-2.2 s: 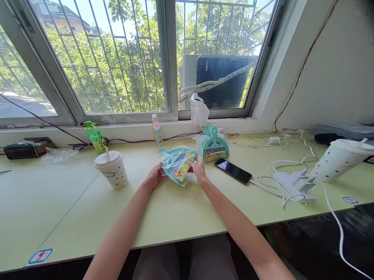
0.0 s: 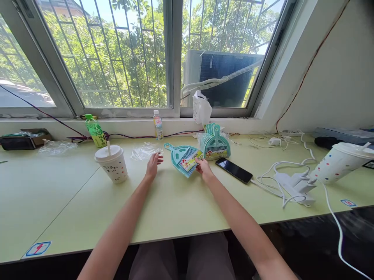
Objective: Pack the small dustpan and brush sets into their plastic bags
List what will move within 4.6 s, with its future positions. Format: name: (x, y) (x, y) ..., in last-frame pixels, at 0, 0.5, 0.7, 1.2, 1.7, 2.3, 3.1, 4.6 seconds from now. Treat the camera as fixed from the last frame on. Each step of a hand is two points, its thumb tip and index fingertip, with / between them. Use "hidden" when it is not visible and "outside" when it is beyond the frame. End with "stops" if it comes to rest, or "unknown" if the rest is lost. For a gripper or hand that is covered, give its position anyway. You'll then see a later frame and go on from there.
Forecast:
small teal dustpan: (183, 158) (169, 160) (179, 161) (167, 163) (173, 168) (195, 185) (196, 191) (160, 157)
small teal hand brush: (183, 156) (169, 160) (179, 163) (199, 170) (197, 181) (195, 181) (196, 188) (160, 155)
left hand: (158, 155)/(160, 154) (160, 155)/(160, 152) (172, 161)/(171, 153) (154, 156)/(156, 155) (161, 163)/(161, 165) (177, 169)/(180, 174) (178, 175)/(184, 173) (158, 160)/(157, 158)
right hand: (193, 158)/(195, 158) (193, 160)/(193, 150) (185, 158)/(183, 156) (199, 151)/(195, 161) (191, 169)/(196, 169) (189, 167)/(192, 165) (187, 179)/(189, 178) (188, 169)/(186, 163)

